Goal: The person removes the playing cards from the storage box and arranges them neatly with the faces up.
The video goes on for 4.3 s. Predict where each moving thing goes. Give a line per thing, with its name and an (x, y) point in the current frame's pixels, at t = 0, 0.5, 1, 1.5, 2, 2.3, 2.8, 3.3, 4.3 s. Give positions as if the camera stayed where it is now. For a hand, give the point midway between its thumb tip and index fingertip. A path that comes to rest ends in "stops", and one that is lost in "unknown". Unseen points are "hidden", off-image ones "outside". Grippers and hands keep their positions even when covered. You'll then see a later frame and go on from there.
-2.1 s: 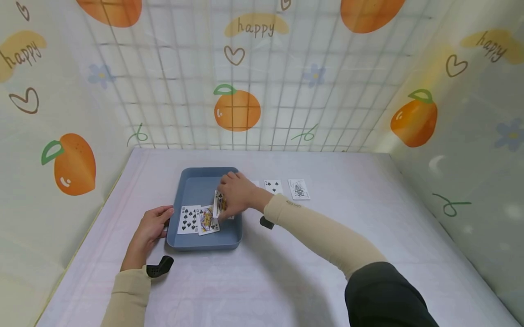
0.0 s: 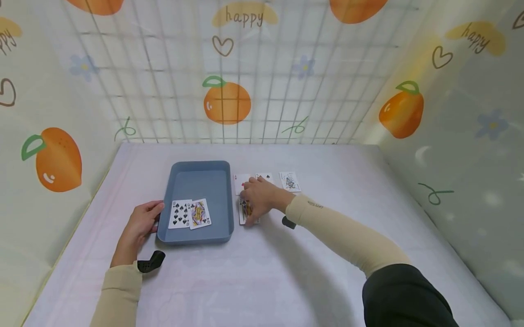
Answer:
right hand: (260, 209) (258, 211) (257, 210) (255, 188) (244, 187) (236, 187) (221, 195) (212, 206) (210, 212)

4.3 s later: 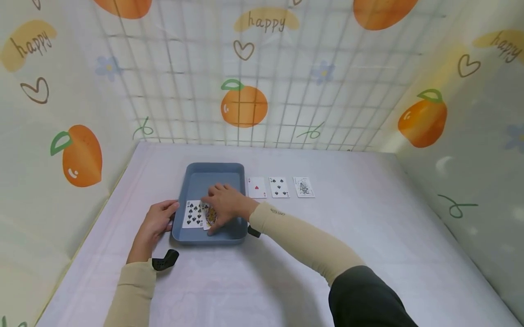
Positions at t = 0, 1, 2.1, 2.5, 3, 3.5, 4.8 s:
queen of spades playing card: (211, 215) (211, 215) (219, 205) (224, 202) (234, 198) (253, 195) (282, 207)
right hand: (223, 214) (224, 215) (232, 205) (238, 202) (249, 199) (266, 196) (295, 209)

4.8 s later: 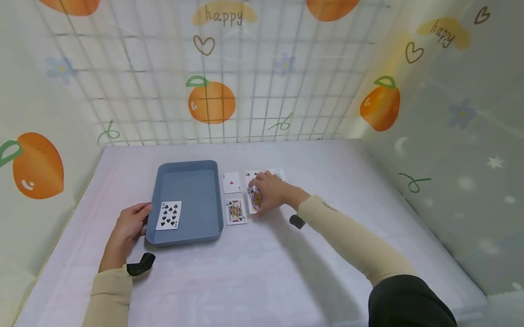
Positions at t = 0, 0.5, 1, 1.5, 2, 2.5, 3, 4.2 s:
right hand: (269, 200) (271, 205) (270, 207) (270, 203) (264, 196) (252, 189) (234, 187) (200, 196)

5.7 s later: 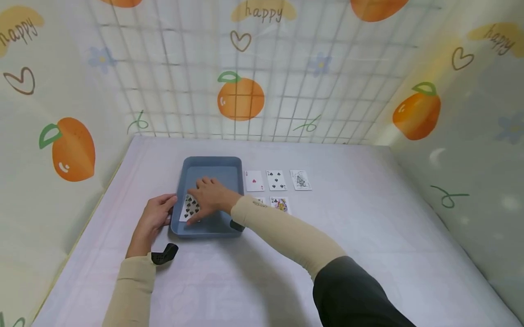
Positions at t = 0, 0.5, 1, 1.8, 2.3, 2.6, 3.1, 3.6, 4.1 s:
ten of spades playing card: (191, 208) (189, 209) (189, 210) (195, 207) (204, 202) (210, 200) (219, 196) (232, 192) (248, 192)
right hand: (207, 205) (205, 206) (206, 207) (211, 205) (219, 200) (225, 200) (235, 196) (247, 193) (263, 192)

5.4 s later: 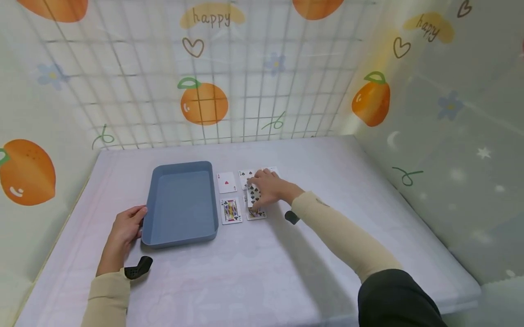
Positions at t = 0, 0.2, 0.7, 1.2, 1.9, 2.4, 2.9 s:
ten of spades playing card: (255, 193) (263, 196) (274, 198) (278, 199) stops
right hand: (267, 194) (275, 196) (286, 198) stops

